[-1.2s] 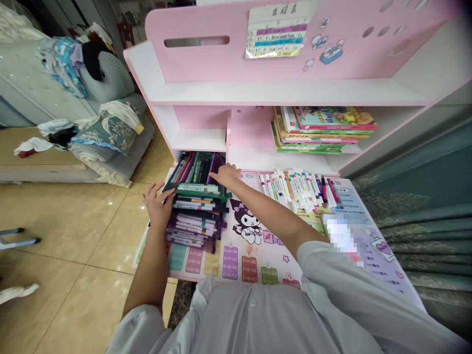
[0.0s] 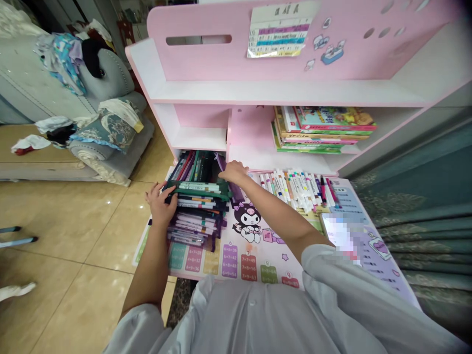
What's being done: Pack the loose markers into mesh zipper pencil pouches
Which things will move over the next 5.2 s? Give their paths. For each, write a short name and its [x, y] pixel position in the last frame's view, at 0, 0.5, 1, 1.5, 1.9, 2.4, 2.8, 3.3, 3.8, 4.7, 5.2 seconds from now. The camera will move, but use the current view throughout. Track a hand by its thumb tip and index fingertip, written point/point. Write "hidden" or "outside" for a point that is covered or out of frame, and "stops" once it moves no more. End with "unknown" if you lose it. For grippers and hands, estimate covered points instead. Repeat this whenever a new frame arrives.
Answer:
green mesh pouch with markers: [198, 189] [199, 189] [209, 188] [217, 188] [221, 186] stops
purple mesh zipper pouch: [231, 183] [246, 182] [268, 215] [273, 222] [274, 227] [274, 227] [278, 228] stops
left hand: [175, 193]/[175, 189] [178, 194]/[177, 188] [186, 195]/[187, 190] [194, 199]/[195, 194] [249, 224]/[248, 218] [256, 226]/[252, 227] [256, 229]/[250, 227] [256, 231]/[250, 229] [258, 233]/[254, 231] [259, 235]/[252, 233] [258, 233]/[249, 233]
right hand: [221, 176]/[225, 172] [248, 184]/[248, 185] [272, 223]/[275, 225] [274, 229]/[277, 233] [278, 233]/[278, 237] [272, 231]/[272, 229] [263, 229]/[262, 230] [253, 225]/[253, 228] [257, 227]/[259, 232] [267, 229]/[266, 234] [270, 228]/[270, 234]

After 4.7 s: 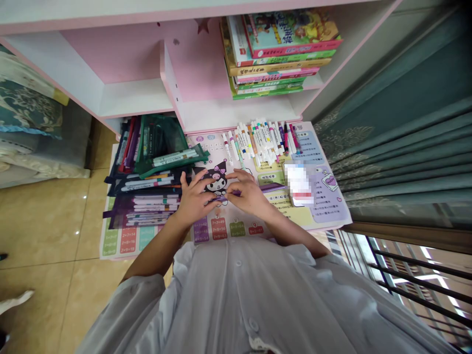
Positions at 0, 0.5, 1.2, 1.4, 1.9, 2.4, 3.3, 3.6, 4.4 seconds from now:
left hand: [222, 201]/[215, 200] [220, 200]/[213, 201] [217, 197]/[208, 199] stops
right hand: [228, 193]/[228, 199] [231, 192]/[231, 197] [242, 185]/[243, 190] [242, 186]/[243, 190] [248, 183]/[249, 188] [253, 180]/[254, 184] [262, 174]/[263, 177] [268, 172]/[268, 174] [273, 166]/[273, 172]

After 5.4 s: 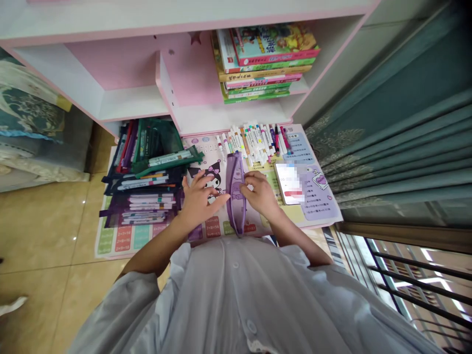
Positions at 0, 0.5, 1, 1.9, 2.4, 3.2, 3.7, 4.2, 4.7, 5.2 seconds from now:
purple mesh zipper pouch: [236, 194] [229, 196] [227, 192] stops
white marker with teal cap: hidden hidden hidden hidden hidden [224, 183] [222, 194] stops
left hand: [227, 198]/[218, 201] [222, 190]/[219, 199] [220, 187]/[215, 197] [221, 186]/[218, 196] [221, 186]/[217, 196] [218, 185]/[217, 195] stops
right hand: [242, 185]/[245, 192] [237, 182]/[241, 189] [251, 171]/[257, 180] [257, 139]/[260, 137] [259, 141]/[258, 141] [227, 197]/[228, 201] [224, 194]/[228, 196] [226, 158]/[229, 160] [223, 158]/[225, 158] [229, 181]/[233, 188]

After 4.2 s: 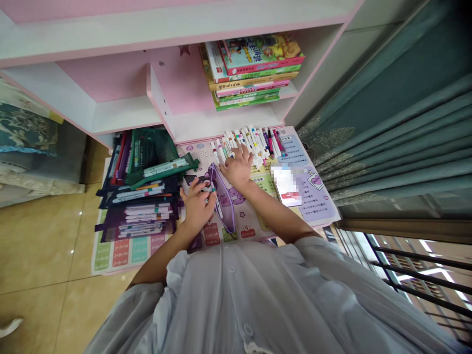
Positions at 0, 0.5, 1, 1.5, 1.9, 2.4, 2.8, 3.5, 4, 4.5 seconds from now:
white marker with pink tip: hidden hidden [223, 176] [218, 192] [217, 193] [216, 198] [216, 198] [216, 198] hidden hidden
white marker with magenta band: hidden hidden hidden [220, 152] [220, 152] [220, 152] [219, 151] [225, 163] [220, 195] [219, 196]
right hand: [221, 165]/[224, 166] [218, 165]/[220, 164] [225, 188]/[230, 195] [222, 204]/[223, 206] [219, 204]/[221, 204] [226, 163]/[227, 165] [221, 162]/[224, 159] [229, 173]/[231, 179] [224, 202]/[227, 206] [222, 203]/[225, 203]

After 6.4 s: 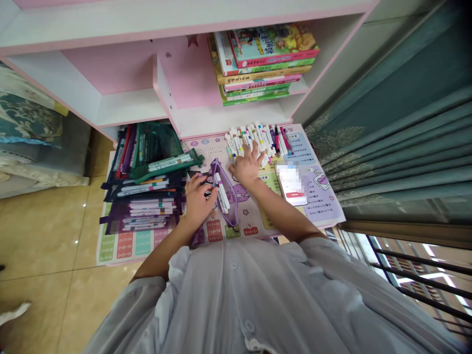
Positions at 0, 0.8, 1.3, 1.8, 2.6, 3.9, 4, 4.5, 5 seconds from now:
white marker with green band: hidden [226, 184] [222, 188] [221, 188] [223, 193] hidden hidden hidden hidden
right hand: [233, 164]/[234, 165] [230, 193]/[234, 200] [224, 198]/[226, 200] [221, 192]/[226, 196] [229, 155]/[232, 153] [229, 204]/[231, 207] [228, 204]/[229, 206] [225, 204]/[227, 204] [229, 160]/[231, 163]

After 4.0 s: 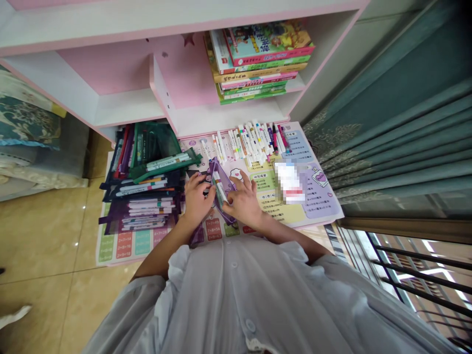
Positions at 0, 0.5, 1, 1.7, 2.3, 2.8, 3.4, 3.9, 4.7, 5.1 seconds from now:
white marker with pale cap: hidden hidden hidden hidden [223, 177] [221, 186] [223, 192] [223, 192] [223, 192] hidden
white marker with colored tip: hidden hidden hidden hidden hidden hidden hidden hidden [224, 146] [224, 178]
right hand: [226, 202]/[228, 205] [223, 202]/[226, 202] [227, 159]/[230, 161] [225, 157]/[229, 155] [230, 194]/[235, 200] [226, 200]/[228, 202] [229, 161]/[229, 162] [225, 155]/[228, 154] [226, 158]/[227, 160] [228, 189]/[231, 194]

